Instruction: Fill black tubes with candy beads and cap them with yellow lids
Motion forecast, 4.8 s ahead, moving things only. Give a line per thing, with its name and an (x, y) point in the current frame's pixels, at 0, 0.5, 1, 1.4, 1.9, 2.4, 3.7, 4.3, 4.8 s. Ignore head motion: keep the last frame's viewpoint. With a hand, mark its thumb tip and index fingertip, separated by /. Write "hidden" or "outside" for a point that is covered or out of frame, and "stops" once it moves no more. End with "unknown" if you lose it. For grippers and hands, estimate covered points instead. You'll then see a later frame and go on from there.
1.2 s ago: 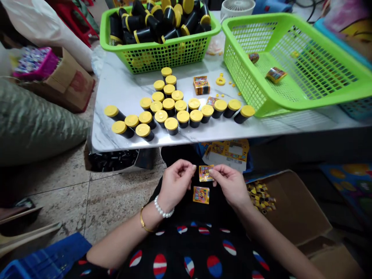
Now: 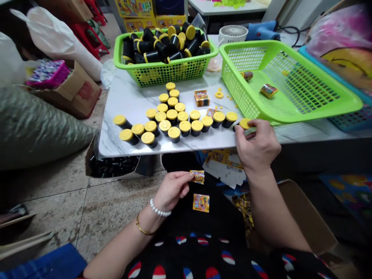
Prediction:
black tube with yellow lid: (245, 126) (212, 173) (208, 182) (211, 190) (218, 177) (214, 184) (217, 174) (213, 172) (210, 174)
yellow printed label sleeve: (198, 177) (197, 172) (198, 187) (198, 194) (205, 170) (203, 177) (194, 171) (200, 174) (197, 173)
left hand: (196, 173)/(197, 180) (195, 170)/(197, 172) (200, 191)/(204, 179) (200, 190)/(209, 166) (199, 180)/(200, 178) (196, 178)/(195, 176) (194, 172)/(193, 174) (198, 173)/(197, 175) (196, 171)/(193, 172)
right hand: (239, 128)/(248, 122) (218, 173)/(215, 169) (214, 181)/(213, 177) (204, 193)/(200, 192) (208, 175)/(207, 173) (204, 182)/(203, 181) (220, 176)/(214, 164) (214, 177)/(217, 168) (215, 182)/(214, 172)

